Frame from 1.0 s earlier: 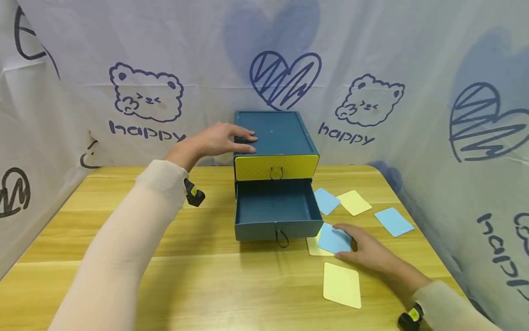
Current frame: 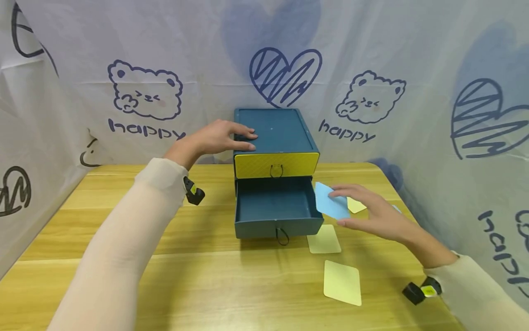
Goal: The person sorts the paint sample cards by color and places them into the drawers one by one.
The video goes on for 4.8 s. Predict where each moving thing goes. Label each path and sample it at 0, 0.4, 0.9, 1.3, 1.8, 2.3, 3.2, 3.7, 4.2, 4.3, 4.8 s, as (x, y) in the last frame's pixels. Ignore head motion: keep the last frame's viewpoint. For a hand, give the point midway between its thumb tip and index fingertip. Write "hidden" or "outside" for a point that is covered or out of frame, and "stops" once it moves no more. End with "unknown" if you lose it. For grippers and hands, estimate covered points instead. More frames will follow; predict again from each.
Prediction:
light blue paint sample card: (331, 201) (299, 195) (291, 210) stops
right hand: (327, 206) (297, 201) (300, 190) (320, 182) (325, 187) (320, 192) (318, 196) (315, 196) (313, 199) (314, 198) (324, 191)

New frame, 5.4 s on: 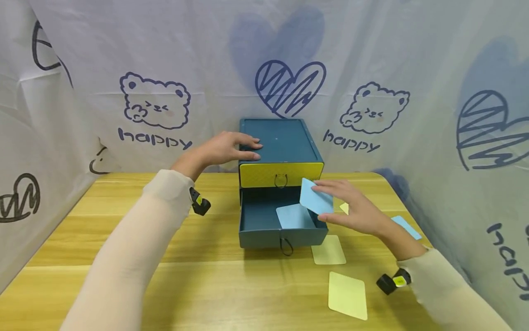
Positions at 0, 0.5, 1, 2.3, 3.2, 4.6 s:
light blue paint sample card: (317, 198) (280, 210) (269, 205) stops
light blue paint sample card: (407, 227) (407, 227) (407, 227) (407, 227) (398, 229) (393, 225)
right hand: (311, 200) (276, 211) (275, 203) (379, 197) (384, 218) (378, 217)

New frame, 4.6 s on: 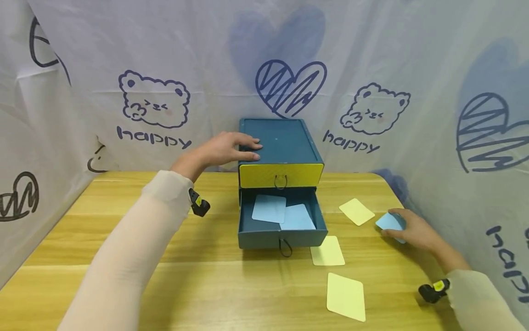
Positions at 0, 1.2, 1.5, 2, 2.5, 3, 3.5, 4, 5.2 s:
light blue paint sample card: (392, 226) (326, 205) (297, 210) (268, 206) (259, 221) (259, 221) (259, 221) (259, 221) hidden
teal drawer with loop handle: (283, 239) (283, 239) (283, 239) (283, 239) (283, 239) (283, 239) (283, 239) (283, 238) (277, 196)
right hand: (377, 217) (313, 207) (286, 211) (259, 209) (267, 210) (292, 225) (296, 248) (282, 244) (275, 197)

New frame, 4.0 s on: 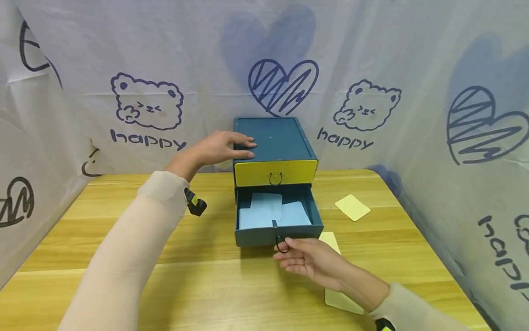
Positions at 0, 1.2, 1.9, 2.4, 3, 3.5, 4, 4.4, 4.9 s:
teal drawer with loop handle: (279, 235) (273, 195) stops
yellow drawer with loop handle: hidden (270, 214) (270, 214) (271, 213) (274, 231) (275, 252) stops
right hand: (279, 241) (271, 195) (272, 211) (269, 214) (270, 233) (272, 253) (290, 262) (319, 260) (333, 282)

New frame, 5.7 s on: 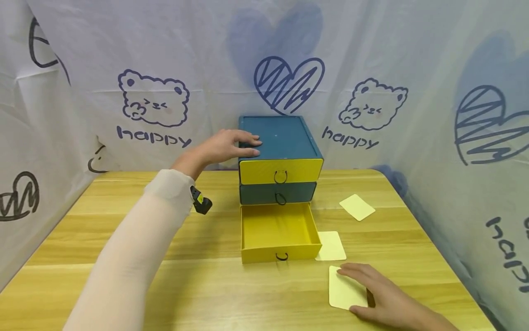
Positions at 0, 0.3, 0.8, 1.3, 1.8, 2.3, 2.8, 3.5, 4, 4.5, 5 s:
yellow paint sample card: (347, 289) (346, 294) (346, 295) (346, 293) (347, 293) (343, 290) (344, 293) (342, 293) (337, 284) (305, 238) (269, 224)
right hand: (336, 281) (335, 285) (334, 285) (337, 284) (334, 283) (335, 284) (339, 285) (337, 283) (329, 276) (303, 237) (269, 223)

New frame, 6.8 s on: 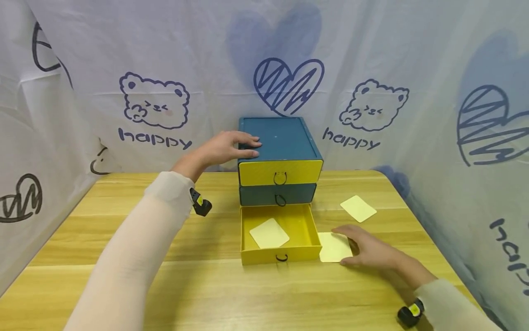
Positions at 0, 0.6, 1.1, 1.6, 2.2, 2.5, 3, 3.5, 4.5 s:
yellow paint sample card: (335, 247) (332, 222) (297, 222) (291, 234) stops
yellow paint sample card: (358, 209) (358, 209) (358, 209) (358, 209) (355, 208) (354, 207) (351, 207) (352, 209) (345, 205)
right hand: (330, 241) (332, 227) (299, 224) (323, 207) (348, 200) (346, 199) (344, 200) (344, 203) (337, 200)

